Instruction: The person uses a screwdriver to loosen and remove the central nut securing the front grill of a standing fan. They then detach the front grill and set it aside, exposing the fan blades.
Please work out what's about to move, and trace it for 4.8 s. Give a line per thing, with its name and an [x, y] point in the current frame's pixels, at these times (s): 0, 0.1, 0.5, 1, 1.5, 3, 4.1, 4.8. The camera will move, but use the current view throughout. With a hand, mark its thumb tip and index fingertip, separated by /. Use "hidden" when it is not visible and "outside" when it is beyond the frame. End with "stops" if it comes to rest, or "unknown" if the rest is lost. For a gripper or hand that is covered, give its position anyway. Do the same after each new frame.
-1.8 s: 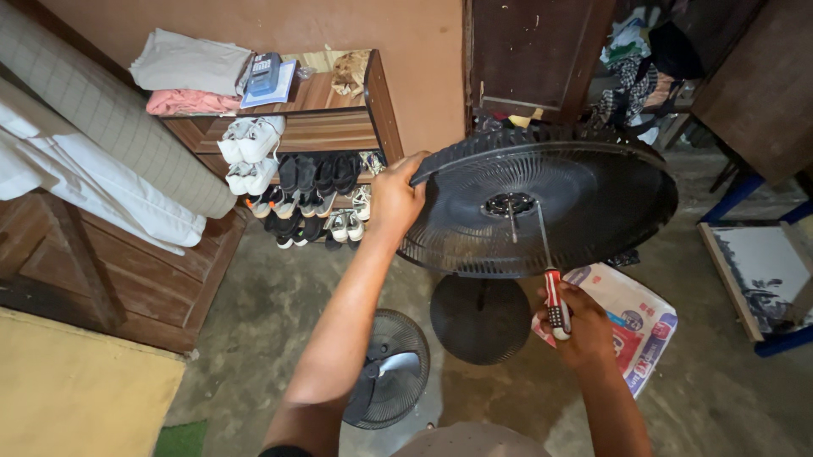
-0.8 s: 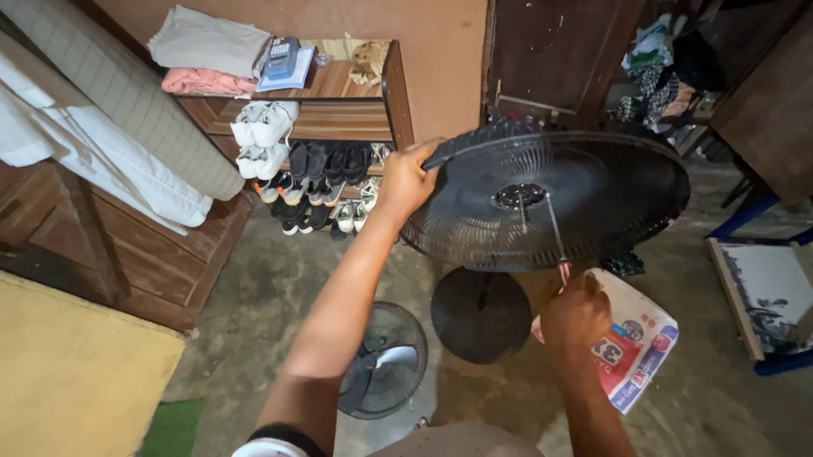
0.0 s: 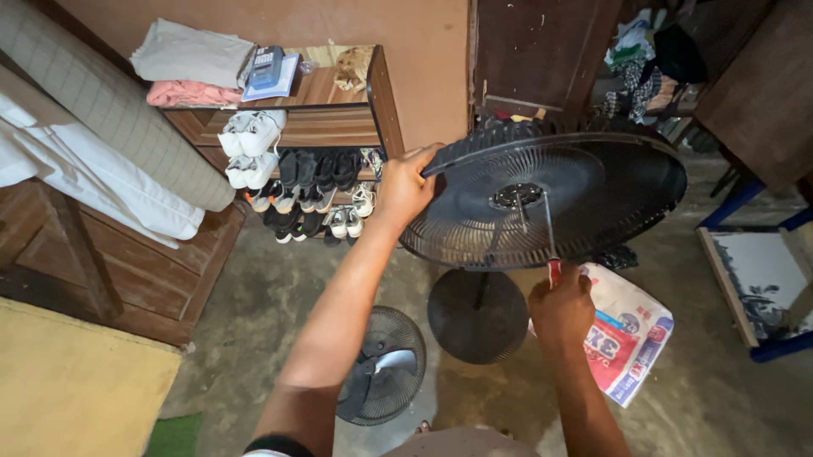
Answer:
right hand: [548, 280]/[562, 269] [547, 274]/[560, 274] [559, 276]/[571, 270] [561, 270]/[572, 277] [556, 281]/[577, 284] [572, 288]/[558, 292] [564, 279]/[562, 285] [567, 281]/[570, 286]

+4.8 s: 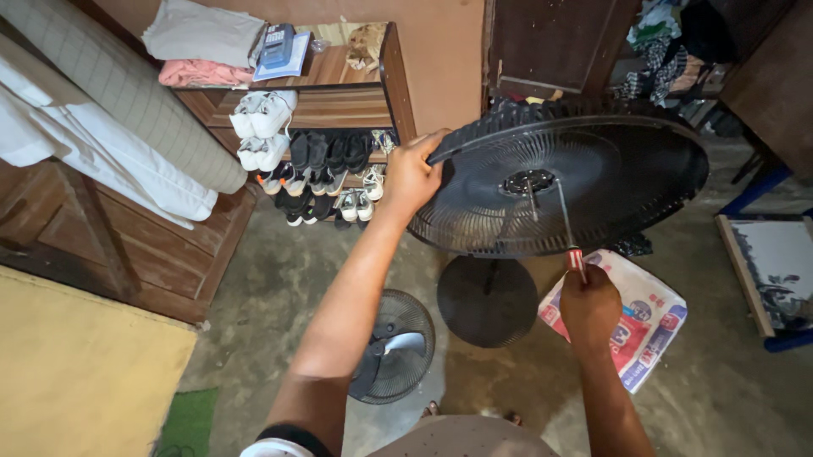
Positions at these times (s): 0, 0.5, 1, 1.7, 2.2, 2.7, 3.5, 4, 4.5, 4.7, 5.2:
right hand: [576, 269]/[579, 274] [583, 266]/[584, 271] [583, 263]/[582, 270] [581, 277]/[581, 272] [581, 265]/[585, 273] [575, 270]/[590, 267] [590, 265]/[595, 264] [588, 270]/[592, 260] [588, 272]/[591, 273] [585, 275]/[600, 263] [582, 274]/[598, 261]

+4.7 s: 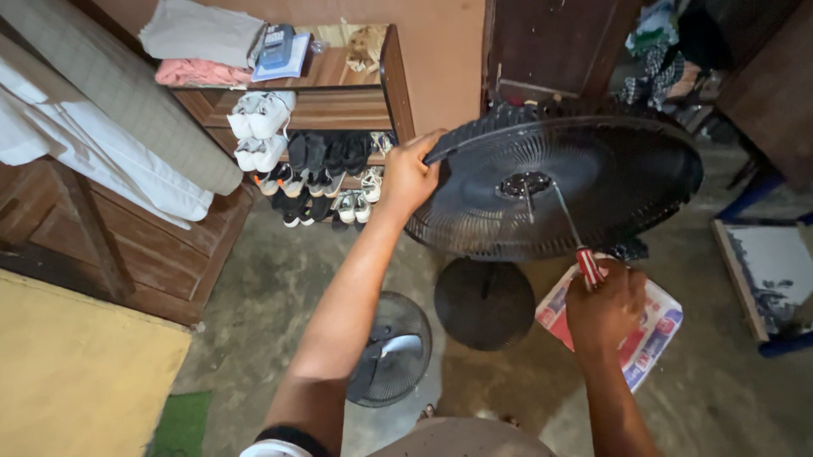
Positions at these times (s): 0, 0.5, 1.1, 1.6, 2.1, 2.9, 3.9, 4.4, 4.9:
screwdriver with red and white striped handle: [583, 250] [581, 253] [579, 252] [582, 251] [582, 264] [551, 243] [556, 235] [552, 229] [550, 226]
right hand: [584, 278]/[599, 266] [580, 278]/[597, 265] [580, 277]/[604, 262] [593, 271]/[598, 268] [589, 285]/[599, 284] [559, 269]/[562, 264] [557, 263]/[568, 251] [551, 244]/[561, 258] [543, 248]/[561, 253]

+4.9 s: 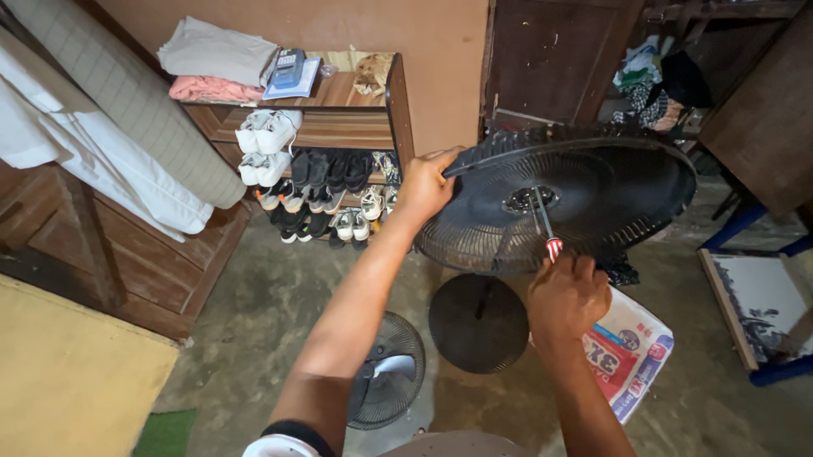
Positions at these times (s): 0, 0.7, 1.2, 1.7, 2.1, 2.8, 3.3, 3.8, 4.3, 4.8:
right hand: [546, 261]/[563, 265] [552, 251]/[569, 256] [562, 264]/[571, 256] [562, 270]/[561, 254] [557, 261]/[570, 265] [561, 258]/[575, 258] [572, 256]/[582, 265] [573, 263]/[584, 277] [561, 262]/[592, 255] [549, 264]/[578, 253]

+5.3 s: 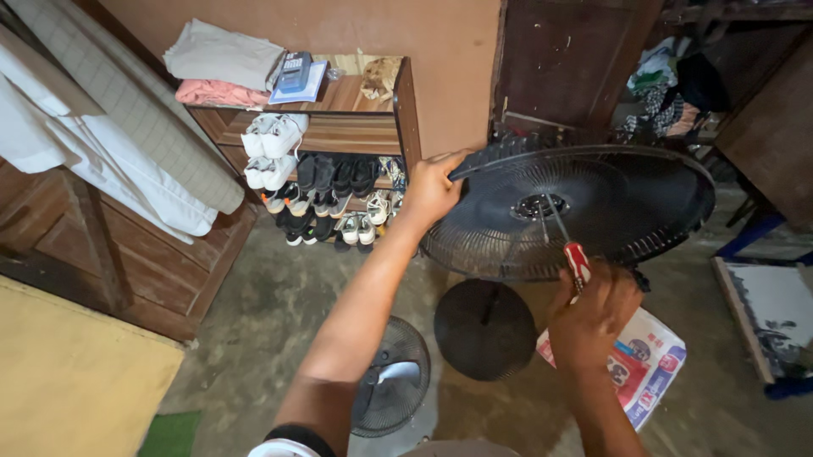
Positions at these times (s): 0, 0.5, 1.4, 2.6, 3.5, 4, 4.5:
left hand: [460, 177]/[470, 148] [457, 175]/[468, 147] [456, 167]/[465, 147] [463, 176]/[474, 149] [554, 223]/[561, 234] [562, 223]/[563, 229] [565, 218]/[565, 223]
right hand: [568, 271]/[594, 258] [574, 278]/[588, 265] [579, 285]/[580, 258] [560, 280]/[584, 274] [581, 275]/[569, 272] [568, 275]/[575, 269] [561, 278]/[585, 265]

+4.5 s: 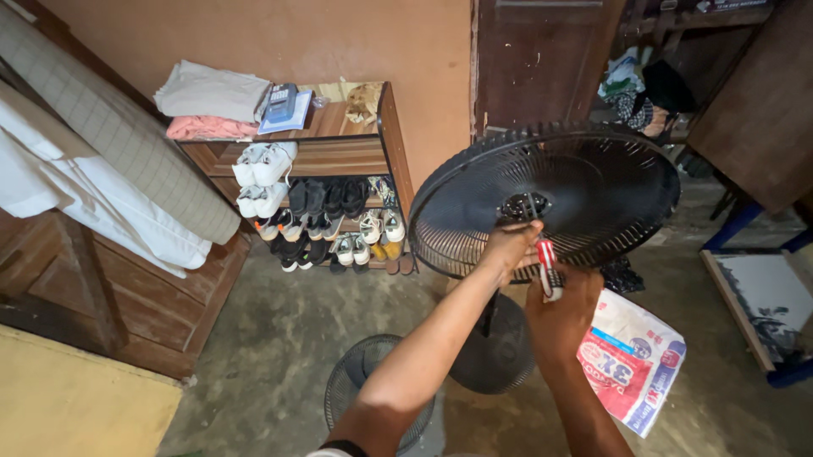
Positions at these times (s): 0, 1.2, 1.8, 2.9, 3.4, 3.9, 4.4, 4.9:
screwdriver with red and white striped handle: [542, 244] [541, 241] [538, 239] [541, 240] [545, 238] [555, 273] [565, 306] [583, 333]
left hand: [540, 223]/[541, 228] [532, 223]/[537, 220] [536, 221]/[537, 222] [536, 227]/[547, 225] [544, 222]/[551, 228] [548, 256]/[557, 260] [555, 290]/[565, 292] [487, 280]/[517, 283]
right hand: [539, 277]/[559, 263] [538, 284]/[560, 273] [529, 286]/[545, 274] [549, 277]/[568, 270] [551, 296]/[542, 267] [565, 331]/[569, 318] [578, 369]/[586, 362] [601, 395]/[608, 387]

